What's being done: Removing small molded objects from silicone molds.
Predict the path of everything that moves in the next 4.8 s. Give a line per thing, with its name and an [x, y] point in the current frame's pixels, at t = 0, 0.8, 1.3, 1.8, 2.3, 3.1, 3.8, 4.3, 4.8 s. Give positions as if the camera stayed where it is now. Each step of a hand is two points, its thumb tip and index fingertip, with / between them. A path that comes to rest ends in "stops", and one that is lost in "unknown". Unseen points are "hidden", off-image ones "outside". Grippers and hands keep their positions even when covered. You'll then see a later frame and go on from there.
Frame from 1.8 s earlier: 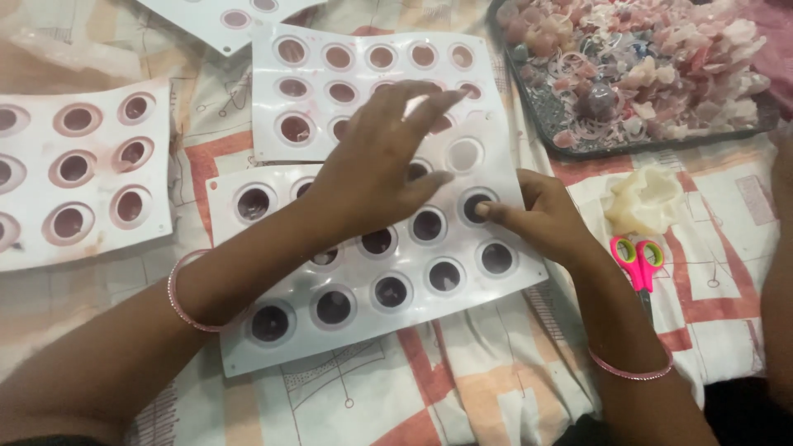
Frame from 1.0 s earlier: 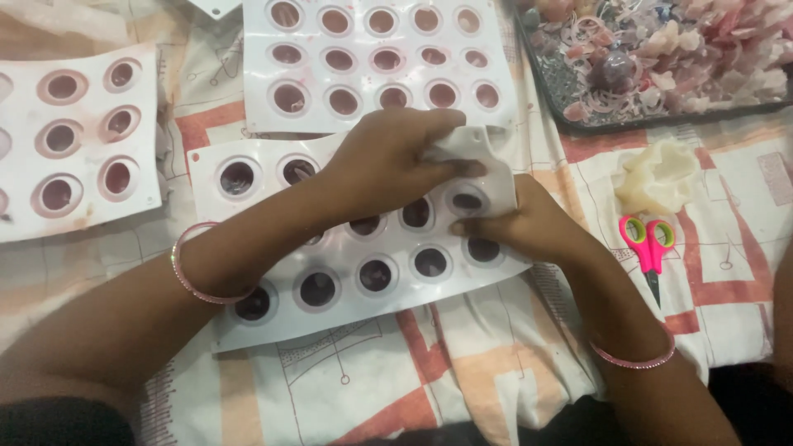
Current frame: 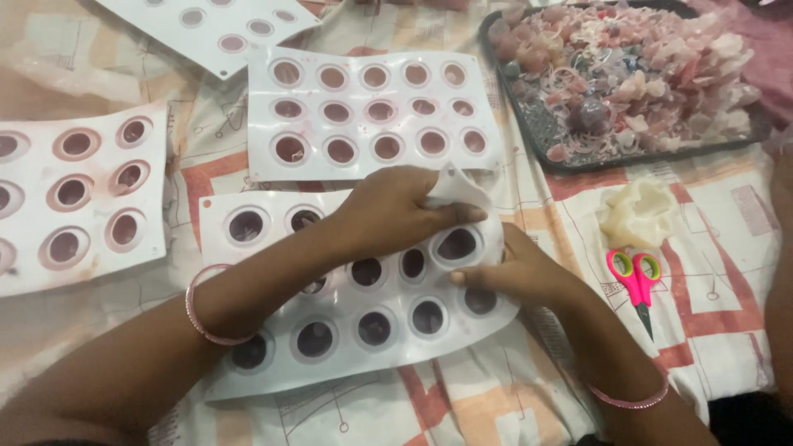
white silicone mold with dark purple fillings: [364, 282] [350, 285] [343, 284] [364, 280] [367, 290] stops
purple molded ball: [457, 244] [457, 245] [433, 253] [457, 241] [473, 241] [498, 409] [608, 412] [530, 374] [548, 269]
wooden toothpick: hidden hidden hidden hidden hidden [621, 184] [617, 344] [488, 322] hidden
left hand: [475, 222]/[462, 213] [478, 206]/[446, 207] [475, 214]/[453, 213] [467, 193]/[452, 186] [465, 196]/[448, 182] [451, 203]/[434, 143] [450, 200]/[441, 174] [450, 207]/[438, 195] [446, 207]/[435, 196]
right hand: [459, 279]/[445, 241] [472, 277]/[457, 255] [459, 287]/[449, 264] [483, 271]/[467, 231] [484, 247]/[469, 231] [592, 223]/[585, 214] [591, 420]/[585, 376] [587, 379]/[510, 352] [603, 218]/[606, 238]

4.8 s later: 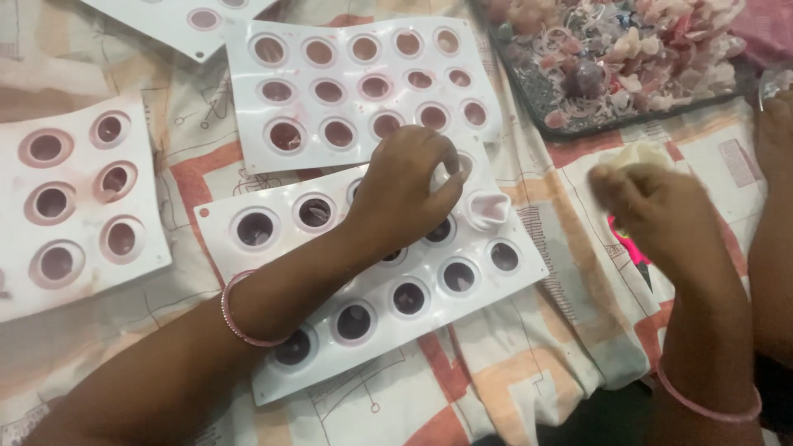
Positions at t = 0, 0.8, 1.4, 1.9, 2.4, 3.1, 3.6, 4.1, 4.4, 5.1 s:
white silicone mold with dark purple fillings: [378, 260] [378, 260] [378, 260] [396, 264] [394, 264] [381, 265] [379, 266] [383, 271] [407, 282] [408, 278]
purple molded ball: [560, 229] [571, 112] stops
purple molded ball: [503, 256] [503, 256] [503, 256] [503, 256] [503, 256] [503, 256] [503, 256] [503, 256] [522, 262] [519, 261]
left hand: [458, 177]/[446, 167] [446, 171]/[446, 152] [472, 197]/[480, 171] [466, 193]/[469, 175] [467, 193]/[468, 179] [488, 242]/[493, 202] [473, 308]/[483, 253] [490, 320]/[491, 267] [536, 278]/[535, 229] [548, 246]/[528, 230]
right hand: [613, 176]/[611, 195] [642, 282]/[639, 261] [534, 208]/[531, 192] [493, 222]/[485, 216] [495, 222]/[504, 209] [527, 272]/[520, 272] [531, 288]/[519, 283] [493, 295]/[514, 302] [511, 284]/[523, 272] [486, 277]/[495, 253]

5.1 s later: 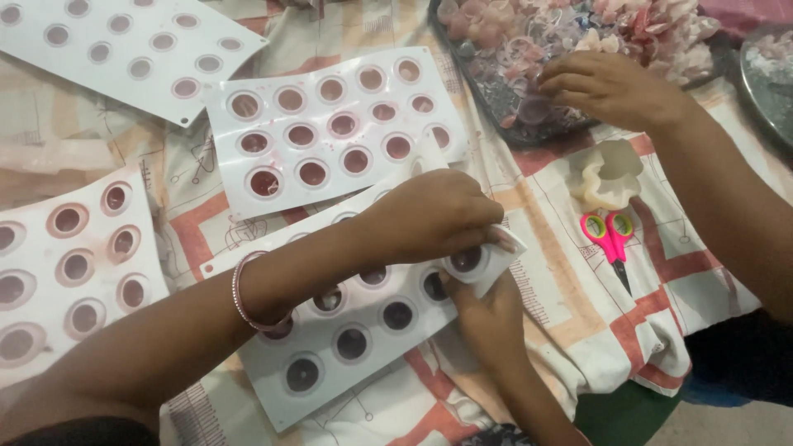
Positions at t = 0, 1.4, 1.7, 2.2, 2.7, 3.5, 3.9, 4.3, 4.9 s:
white silicone mold with dark purple fillings: [365, 282] [343, 289] [343, 289] [340, 286] [347, 282] [367, 282] [351, 273] [323, 273] [323, 273]
purple molded ball: [466, 258] [460, 264] [446, 270] [438, 265] [458, 268] [477, 245] [439, 209] [443, 244] [461, 272]
left hand: [491, 242]/[472, 227] [506, 237]/[469, 223] [492, 242]/[457, 231] [494, 251]/[452, 246] [507, 219]/[467, 243] [458, 269]/[501, 210] [451, 244]/[446, 187] [460, 262]/[452, 213] [477, 300]/[461, 227]
right hand: [447, 276]/[458, 251] [433, 275]/[442, 263] [432, 288]/[441, 263] [426, 287]/[427, 272] [448, 281]/[455, 258] [459, 272]/[465, 248] [494, 266]/[488, 257] [463, 271]/[483, 230] [433, 282]/[473, 243]

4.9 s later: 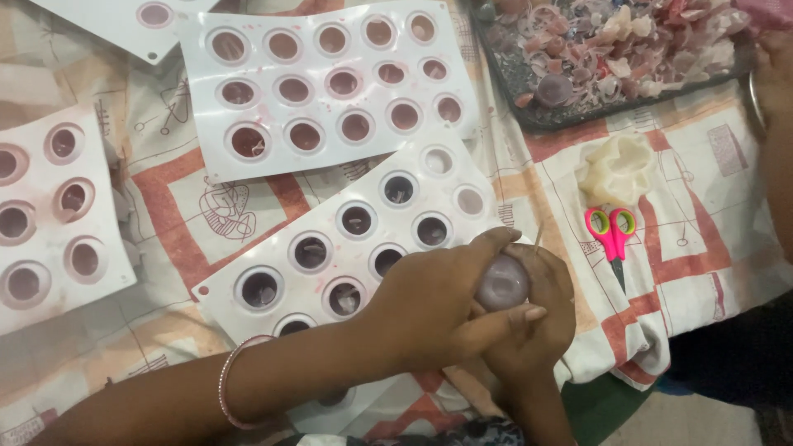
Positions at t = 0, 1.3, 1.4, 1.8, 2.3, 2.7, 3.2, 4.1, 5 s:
white silicone mold with dark purple fillings: [365, 282] [365, 282] [365, 282] [365, 282] [365, 282] [367, 272] [368, 260] [386, 273] [391, 270]
purple molded ball: [502, 282] [520, 256] [561, 184] [551, 94] stops
wooden toothpick: [538, 238] hidden hidden [741, 37] hidden hidden hidden hidden hidden
left hand: [529, 322]/[507, 234] [487, 238]/[465, 260] [478, 222]/[465, 222] [402, 181]/[423, 152] [407, 164]/[428, 107] [461, 349]/[489, 279] [463, 318]/[448, 313] [474, 350]/[461, 342] [470, 348]/[466, 326]
right hand: [468, 289]/[517, 252] [505, 273]/[512, 236] [535, 198]/[557, 186] [705, 83]/[704, 59] [600, 275]/[600, 251] [527, 228]/[508, 226] [567, 228]/[538, 217] [524, 263]/[518, 224] [516, 238]/[536, 204]

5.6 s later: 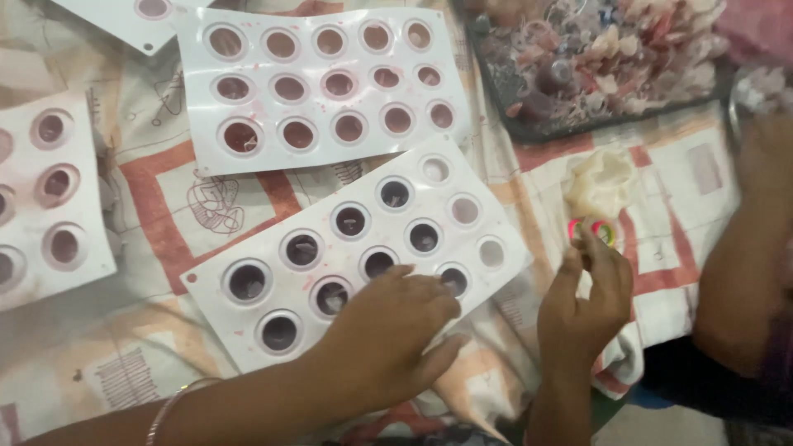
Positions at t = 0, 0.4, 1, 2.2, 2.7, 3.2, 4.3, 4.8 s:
white silicone mold with dark purple fillings: [372, 266] [374, 268] [374, 260] [390, 263] stops
wooden toothpick: hidden hidden hidden [438, 234] [312, 257] [332, 243] [323, 258] [329, 255]
left hand: [456, 344]/[448, 318] [285, 276]/[239, 202] [227, 254]/[218, 218] [344, 343]/[313, 288] [325, 349]/[297, 303] [261, 321]/[267, 303] [276, 314]/[252, 317] [272, 341]/[243, 322]
right hand: [572, 250]/[587, 231] [604, 302]/[701, 323] [389, 352]/[387, 303] [435, 267]/[440, 252] [326, 339]/[318, 285] [322, 331]/[322, 278] [326, 347]/[321, 286] [322, 339]/[326, 279]

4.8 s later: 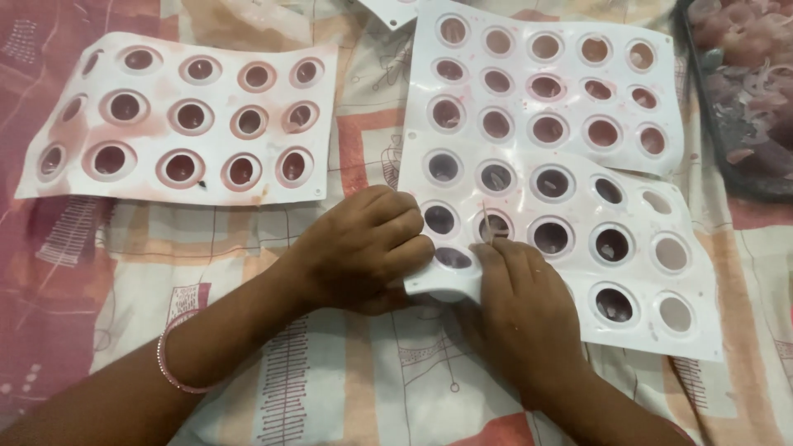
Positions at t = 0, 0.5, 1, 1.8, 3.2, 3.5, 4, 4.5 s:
white silicone mold with dark purple fillings: [554, 242] [552, 240] [552, 235] [542, 236] [541, 235] [549, 239] [545, 235] [541, 231]
wooden toothpick: [488, 225] [492, 222] [484, 221] [495, 224] [452, 237] [479, 228] [489, 223] [485, 221]
left hand: [421, 282]/[405, 253] [449, 304]/[458, 259] [438, 308]/[435, 256] [424, 284]/[423, 259] [409, 247]/[395, 277] [418, 235]/[424, 264] [412, 238]/[411, 268] [392, 235]/[419, 256]
right hand: [455, 303]/[480, 245] [459, 298]/[483, 243] [451, 312]/[479, 249] [449, 304]/[482, 249] [464, 274]/[461, 255] [442, 294]/[472, 245] [451, 286]/[476, 239] [449, 279]/[477, 243]

